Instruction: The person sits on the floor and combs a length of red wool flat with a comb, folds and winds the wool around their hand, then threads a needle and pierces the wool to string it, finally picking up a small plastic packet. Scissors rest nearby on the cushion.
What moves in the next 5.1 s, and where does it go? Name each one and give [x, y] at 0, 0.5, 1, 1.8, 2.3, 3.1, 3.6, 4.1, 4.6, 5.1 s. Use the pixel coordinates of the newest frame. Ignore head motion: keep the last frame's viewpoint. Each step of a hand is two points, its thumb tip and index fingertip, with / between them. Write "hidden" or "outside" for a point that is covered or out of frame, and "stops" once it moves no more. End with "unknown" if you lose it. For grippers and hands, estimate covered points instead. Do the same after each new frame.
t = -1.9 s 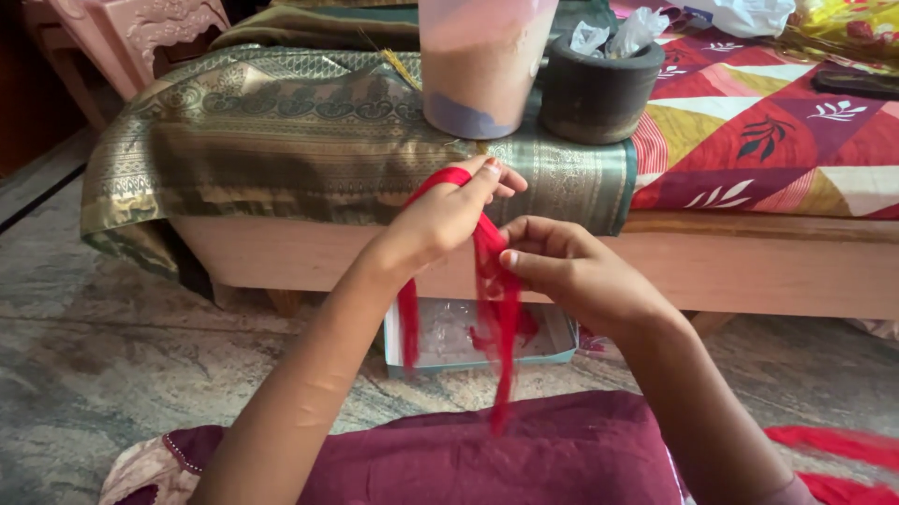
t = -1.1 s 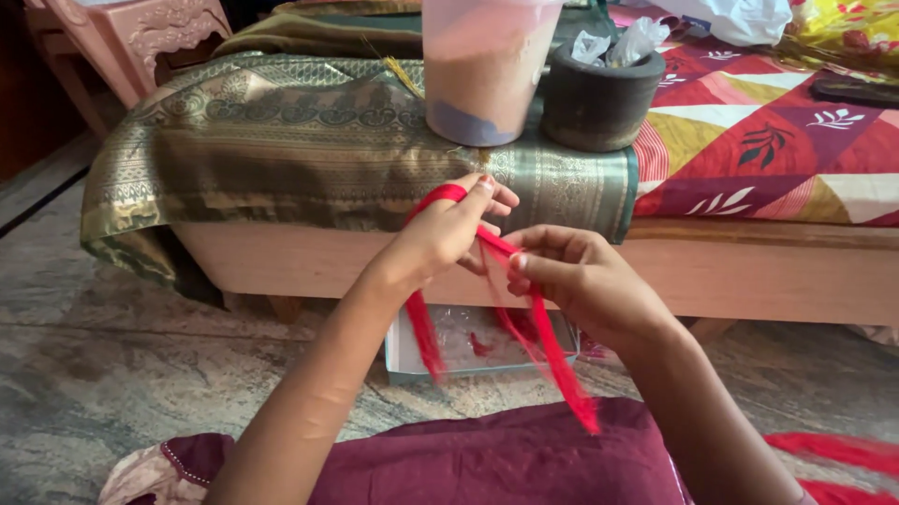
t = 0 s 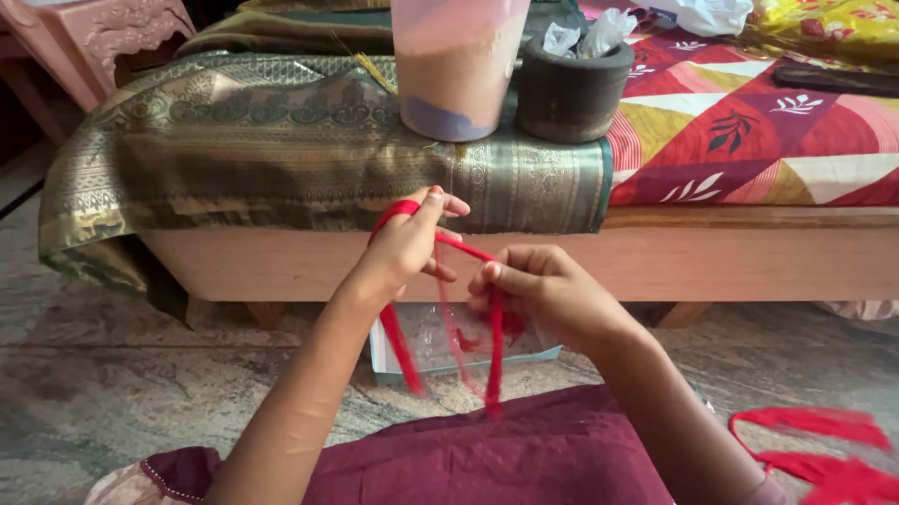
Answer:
red wool strand bundle: [449, 243] [402, 235] [340, 228] [308, 373] [358, 496] [501, 468] [416, 491] [407, 487] [402, 485] [454, 474]
purple comb: hidden hidden hidden hidden [623, 451] [623, 451] [655, 425] [599, 404] [577, 423] [665, 422]
left hand: [435, 189]/[461, 211] [438, 181]/[464, 177] [340, 167]/[350, 148] [243, 318]/[260, 311] [285, 456]/[308, 459] [496, 452]/[486, 448] [473, 447]/[467, 442] [462, 445]/[456, 439] [454, 446]/[449, 439] [443, 454]/[440, 448]
right hand: [490, 270]/[478, 284] [456, 286]/[443, 284] [459, 334]/[444, 349] [514, 423]/[503, 428] [597, 439]/[590, 441] [668, 400]/[667, 400] [661, 456]/[672, 447] [625, 457]/[627, 437] [612, 488]/[603, 456] [671, 460]/[673, 453]

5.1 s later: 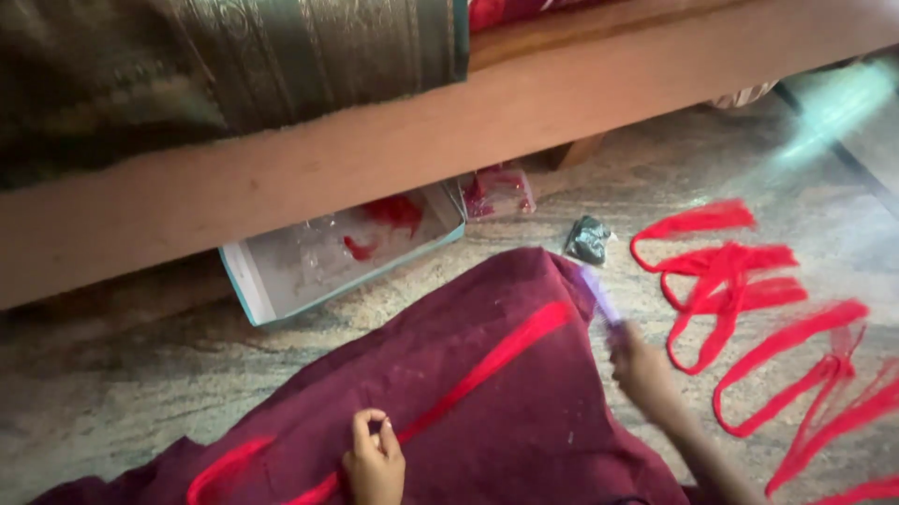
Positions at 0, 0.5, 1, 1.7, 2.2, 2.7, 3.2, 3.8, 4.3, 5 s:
red wool strand bundle: [405, 435] [388, 437] [373, 399] [270, 482] [261, 494] outside outside [262, 468] [276, 443] [271, 447]
purple comb: [610, 314] [614, 344] [613, 414] stops
left hand: [386, 419]/[381, 415] [374, 421]/[369, 418] [350, 375]/[339, 369] [166, 500]/[139, 503] [195, 476]/[165, 482] [426, 405]/[412, 400] [443, 402]/[437, 409] [384, 375]/[378, 369] [383, 361]/[376, 355] [383, 360]/[377, 357]
right hand: [614, 342]/[614, 331] [612, 332]/[614, 326] [437, 393]/[425, 391] [450, 368]/[445, 375] [415, 389]/[409, 392] [426, 406]/[413, 408] [452, 390]/[445, 395] [526, 218]/[522, 214] [511, 206]/[513, 197] [507, 191]/[506, 178]

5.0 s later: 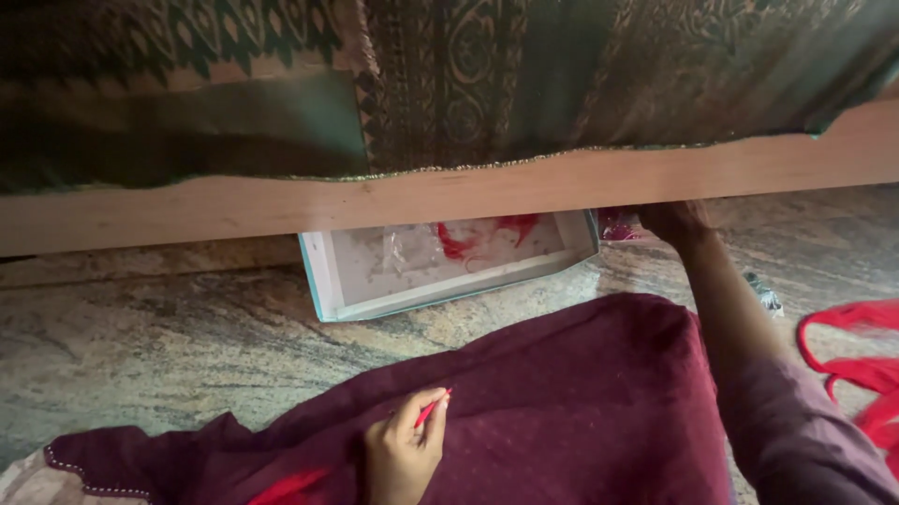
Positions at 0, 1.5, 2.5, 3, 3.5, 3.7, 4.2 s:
red wool strand bundle: [292, 485] outside outside outside outside outside outside
long steel needle: hidden [632, 473] [555, 504] [537, 476] [545, 493] [546, 492] [493, 483]
left hand: [445, 399]/[438, 392] [489, 474]/[486, 465] [479, 473]/[482, 458] [472, 486]/[482, 481] [479, 487]/[486, 477] [479, 487]/[486, 474] [457, 481]/[467, 478]
right hand: [636, 197]/[639, 180] [651, 465]/[651, 451] outside [537, 478]/[539, 481] [531, 492]/[539, 499] [531, 493]/[537, 500] [508, 488]/[516, 499]

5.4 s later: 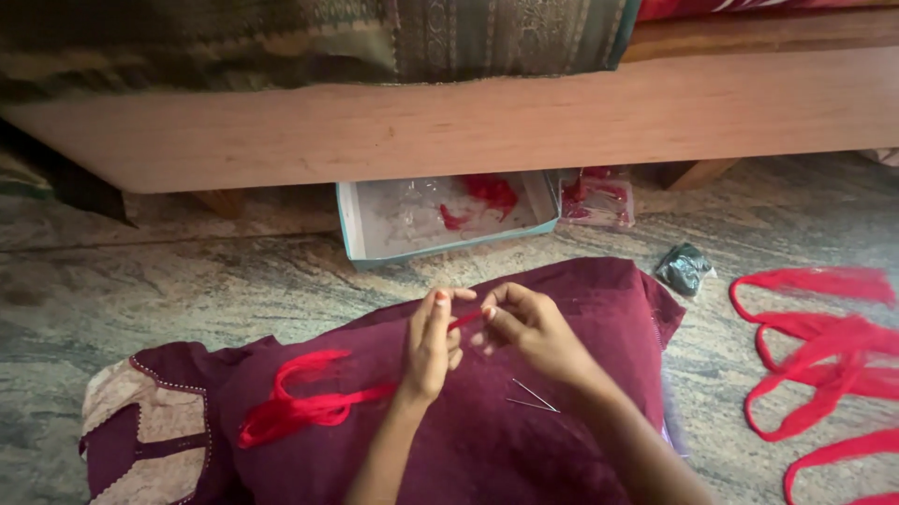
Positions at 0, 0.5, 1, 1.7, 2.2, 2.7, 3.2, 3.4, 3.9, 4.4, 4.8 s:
red wool strand bundle: [309, 407] [316, 403] [313, 401] [501, 295] [498, 273] [510, 278] [649, 216] [733, 133] [741, 119] [745, 208] [656, 238]
long steel needle: hidden [498, 362] [483, 325] [552, 235] [509, 281] [509, 281] [666, 200] [737, 129] [807, 12] [756, 164] [692, 169]
left hand: [443, 297]/[473, 302] [493, 338]/[472, 322] [483, 294]/[489, 296] [398, 322]/[401, 315] [500, 282]/[483, 266] [494, 292]/[486, 297] [530, 307]/[528, 312] [544, 269]/[545, 280] [573, 247]/[579, 241] [450, 272]/[457, 265] [658, 208]/[667, 191]
right hand: [490, 310]/[486, 312] [493, 315]/[489, 323] [493, 328]/[492, 353] [563, 234]/[573, 247] [524, 292]/[526, 292] [537, 296]/[537, 288] [693, 200]/[689, 210] [780, 133]/[768, 153] [874, 9]/[892, 47] [798, 151]/[795, 145] [696, 184]/[699, 185]

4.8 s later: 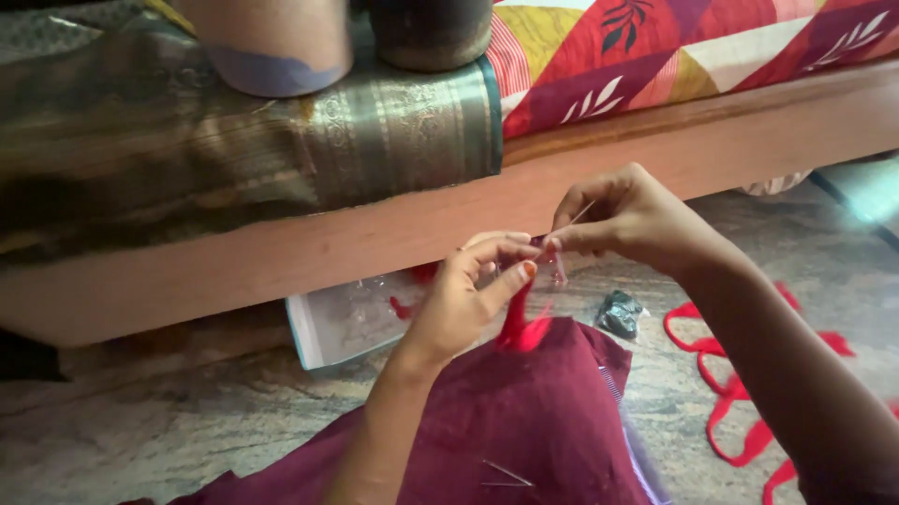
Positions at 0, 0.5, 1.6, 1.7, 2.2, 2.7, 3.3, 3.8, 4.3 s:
red wool strand bundle: [520, 297] [491, 287] [708, 221] [758, 198] [712, 248] [703, 241] stops
red wool strand bundle: [683, 311] [683, 311] [683, 311] [683, 311] [683, 311] [683, 311] [692, 269] [691, 255] [559, 349]
long steel needle: [573, 220] [503, 201] hidden hidden [640, 302] [629, 279] stops
left hand: [527, 268]/[534, 251] [469, 257]/[467, 258] [291, 415]/[300, 407] [228, 428]/[234, 422] [148, 461]/[164, 446] [147, 438]/[172, 422] [170, 432]/[188, 419] [328, 384]/[327, 373] [531, 362]/[534, 358]
right hand: [557, 242]/[561, 242] [493, 198]/[497, 203] [820, 114]/[812, 121] [834, 130]/[823, 138] [635, 283]/[644, 280] [647, 307]/[656, 301] [654, 312]/[664, 308] [692, 236]/[692, 242] [553, 311]/[548, 310]

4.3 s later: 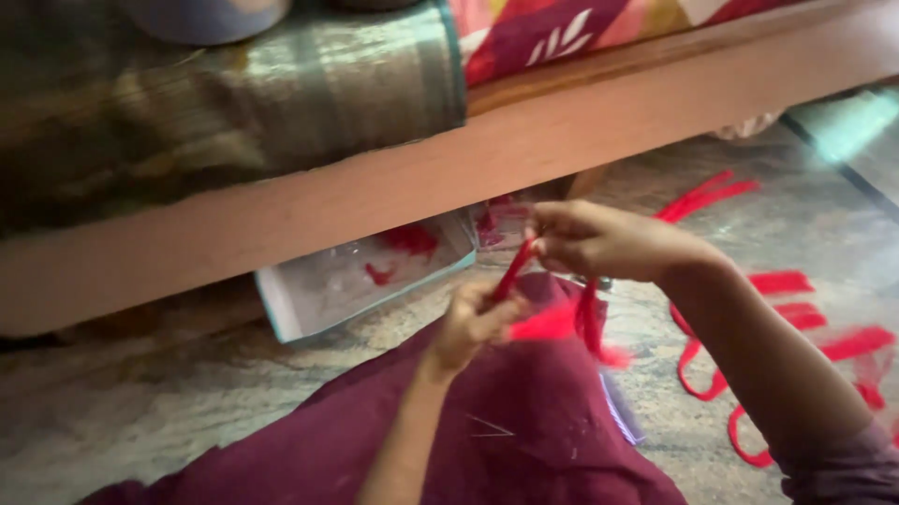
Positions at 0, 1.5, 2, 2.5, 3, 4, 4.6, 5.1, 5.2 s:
red wool strand bundle: [541, 281] [193, 473] [204, 463] [186, 468] [178, 475] [186, 477] [174, 487] stops
long steel needle: [492, 425] [492, 425] [492, 425] [461, 399] [424, 334] [431, 355] [402, 355] [392, 360] [390, 360]
left hand: [518, 308]/[521, 305] [389, 361]/[389, 352] [411, 374]/[407, 364] [399, 359]/[395, 346] [383, 357]/[386, 352] [387, 363]/[392, 357] [367, 361]/[375, 359] [357, 360]/[363, 360] [357, 359]/[364, 357]
right hand: [537, 256]/[532, 256] [409, 363]/[409, 363] [427, 362]/[420, 364] [457, 398]/[464, 392] [428, 350]/[418, 335] [418, 360]/[430, 358] [402, 365]/[405, 365] [388, 372]/[389, 371] [389, 375]/[388, 369]

